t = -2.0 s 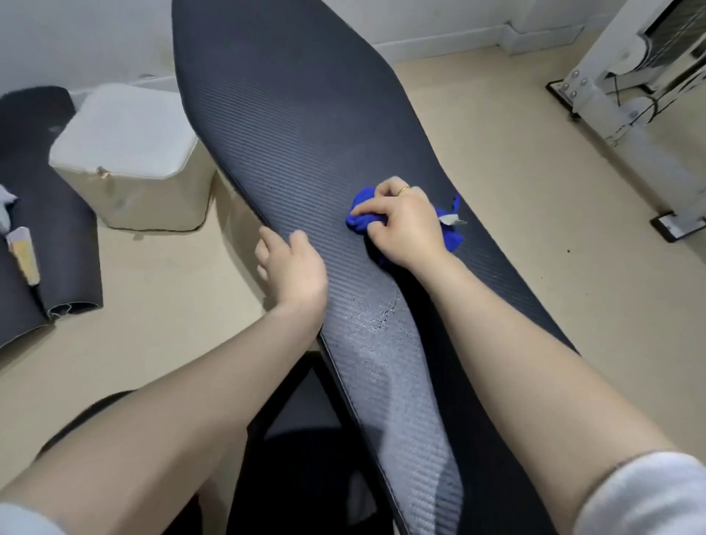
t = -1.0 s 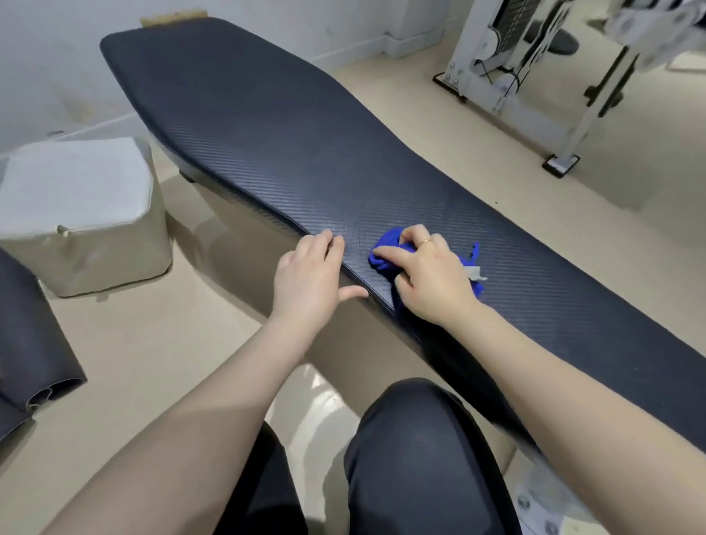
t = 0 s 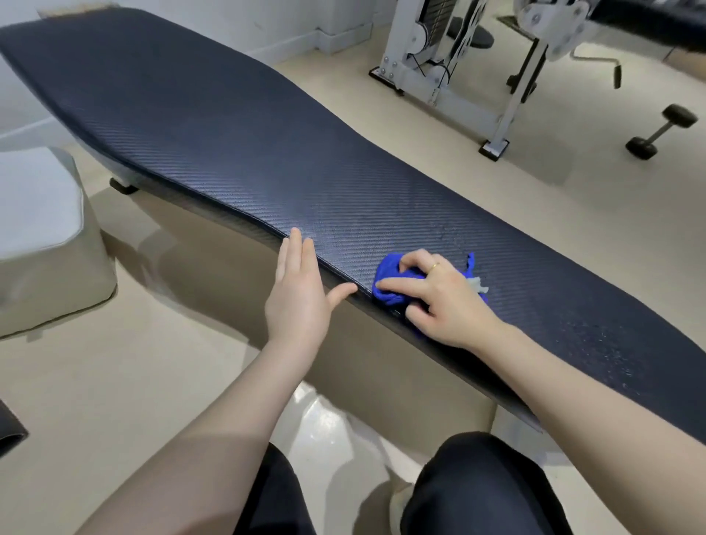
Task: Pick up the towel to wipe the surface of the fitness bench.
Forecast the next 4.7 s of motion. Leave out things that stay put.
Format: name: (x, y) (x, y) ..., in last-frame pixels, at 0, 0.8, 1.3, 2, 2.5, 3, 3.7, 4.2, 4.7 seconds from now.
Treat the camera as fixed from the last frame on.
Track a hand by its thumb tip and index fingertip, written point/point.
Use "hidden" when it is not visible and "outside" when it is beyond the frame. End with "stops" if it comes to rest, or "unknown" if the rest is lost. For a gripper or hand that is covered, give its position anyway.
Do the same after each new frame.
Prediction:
blue towel: (406, 277) (395, 245) (413, 210) (398, 191) (438, 219) (434, 251) (435, 240) (442, 282) (455, 300)
left hand: (351, 278)/(306, 232) (353, 271)/(312, 228) (417, 285)/(372, 229) (413, 282)/(364, 225) (411, 281)/(365, 227) (409, 275)/(366, 218) (353, 277)/(314, 266) (357, 276)/(310, 264) (380, 300)/(339, 294)
right hand: (413, 303)/(381, 289) (404, 259)/(366, 252) (417, 217)/(385, 208) (395, 204)/(368, 190) (435, 230)/(406, 225) (444, 274)/(405, 267) (433, 251)/(411, 231) (448, 295)/(414, 278) (463, 329)/(433, 304)

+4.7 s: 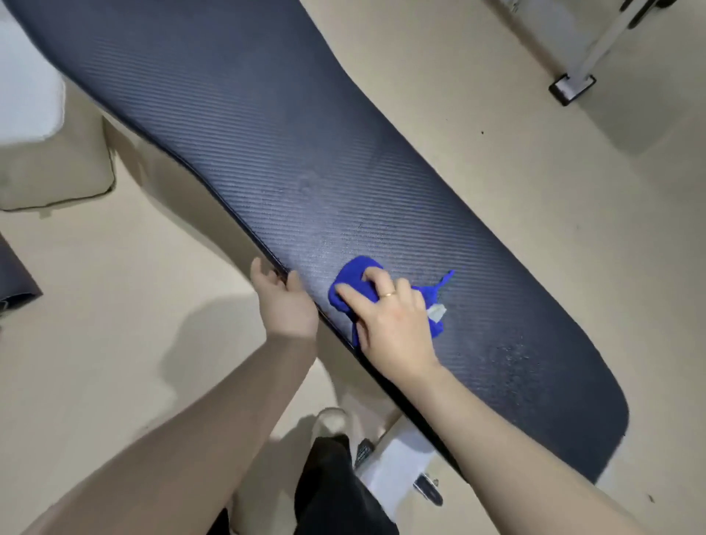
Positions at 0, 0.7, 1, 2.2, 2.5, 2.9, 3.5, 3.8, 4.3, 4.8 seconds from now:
blue towel: (368, 291) (449, 182) (353, 183) (398, 282) (409, 354) (399, 340) (413, 229) (408, 238) (412, 310) (437, 313)
left hand: (294, 274)/(263, 256) (297, 260)/(273, 271) (285, 269)/(298, 260) (331, 312)/(311, 312) (335, 313)/(315, 313) (336, 315)/(322, 315) (335, 332)/(323, 301) (336, 326)/(313, 307) (338, 326)/(318, 305) (356, 365)/(340, 358)
right hand: (366, 320)/(345, 290) (439, 193)/(431, 155) (341, 216)/(315, 179) (397, 313)/(371, 286) (410, 387)/(376, 376) (399, 380)/(366, 361) (413, 250)/(376, 223) (419, 268)/(381, 247) (421, 347)/(378, 321) (441, 343)/(406, 318)

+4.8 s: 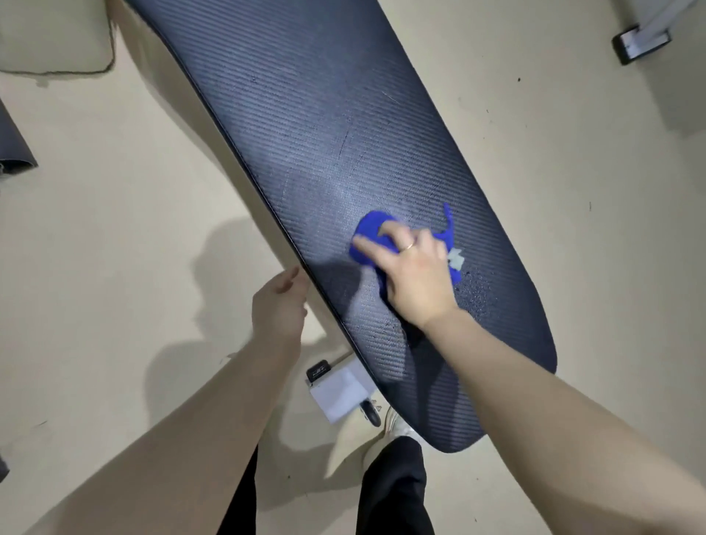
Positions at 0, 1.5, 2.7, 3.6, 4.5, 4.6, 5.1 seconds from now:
blue towel: (392, 240) (467, 196) (462, 210) (463, 280) (412, 354) (415, 334) (434, 348)
left hand: (303, 274)/(293, 268) (343, 226)/(289, 178) (310, 238)/(257, 211) (350, 322)/(314, 275) (338, 318)/(310, 282) (335, 320)/(303, 290) (367, 363)/(352, 321)
right hand: (389, 270)/(360, 239) (465, 216)/(453, 172) (449, 233)/(443, 185) (462, 303)/(438, 276) (399, 397)/(372, 377) (418, 359)/(390, 342) (430, 372)/(412, 345)

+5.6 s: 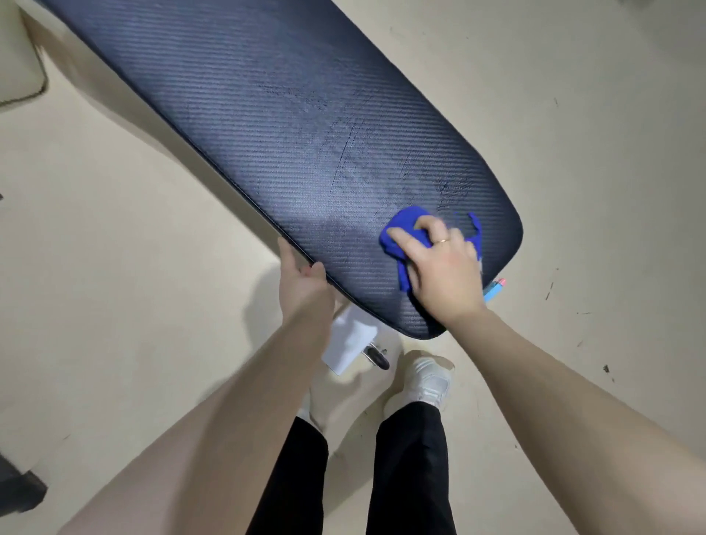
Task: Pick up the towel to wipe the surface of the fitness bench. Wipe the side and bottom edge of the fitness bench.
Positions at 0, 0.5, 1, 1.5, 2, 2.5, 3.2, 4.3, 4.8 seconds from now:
blue towel: (419, 238) (477, 228) (474, 178) (316, 214) (365, 264) (467, 331) (448, 331) (516, 173) (492, 165)
left hand: (319, 267)/(281, 235) (326, 275)/(303, 227) (300, 251)/(279, 239) (258, 238)/(249, 227) (293, 271)/(287, 254) (363, 298)/(351, 275) (395, 301)/(321, 280) (488, 150)/(502, 107) (468, 140)/(467, 149)
right hand: (412, 265)/(396, 233) (466, 257)/(457, 220) (456, 180)/(460, 146) (314, 250)/(287, 234) (364, 300)/(331, 277) (488, 319)/(479, 303) (462, 300)/(462, 290) (512, 153)/(500, 154) (511, 196)/(491, 186)

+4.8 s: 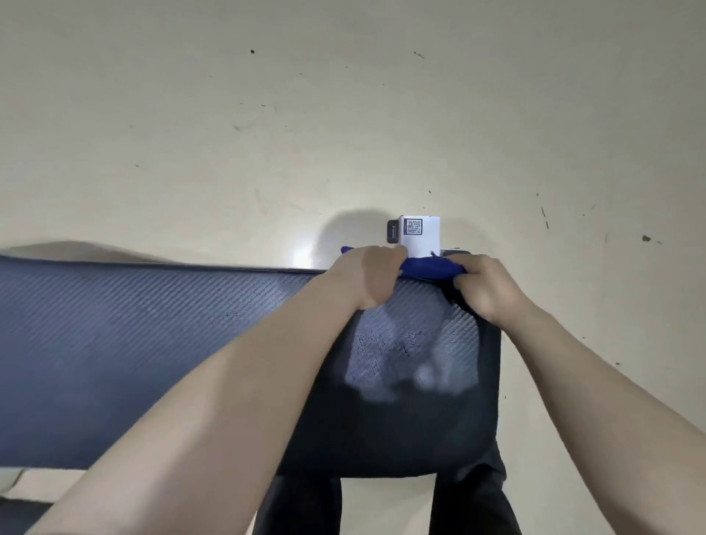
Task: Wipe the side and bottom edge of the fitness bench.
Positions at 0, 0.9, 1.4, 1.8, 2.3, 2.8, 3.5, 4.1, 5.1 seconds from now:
blue towel: (421, 267) (317, 269) (312, 263) (176, 256) (173, 258) outside outside outside outside
left hand: (385, 269)/(389, 267) (280, 264)/(297, 261) (275, 271)/(292, 269) (155, 259)/(167, 257) (129, 249)/(156, 247) outside outside outside outside
right hand: (458, 282)/(434, 281) (320, 257)/(334, 268) (327, 259)/(342, 280) (181, 253)/(199, 271) (184, 248)/(205, 257) (3, 243)/(26, 249) outside outside outside

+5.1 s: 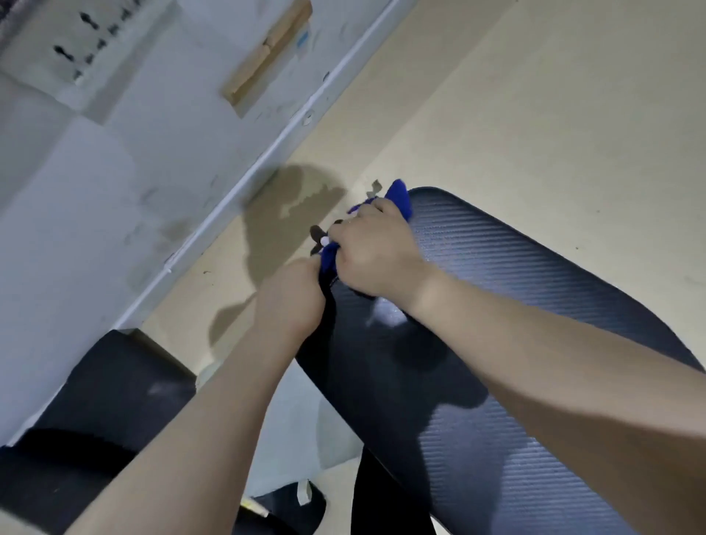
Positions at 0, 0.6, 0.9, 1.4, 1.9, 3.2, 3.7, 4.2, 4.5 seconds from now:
blue towel: (355, 221) (330, 255) (292, 312) (328, 463) (277, 432) outside outside outside outside
left hand: (308, 274)/(318, 279) (302, 294)/(319, 276) (265, 373)/(286, 370) (301, 515)/(315, 461) (247, 397)/(265, 394) (412, 527)/(430, 516) outside outside outside
right hand: (350, 243)/(348, 253) (341, 256)/(341, 251) (295, 335)/(299, 341) (345, 404)/(334, 424) (309, 415)/(285, 416) outside outside outside outside

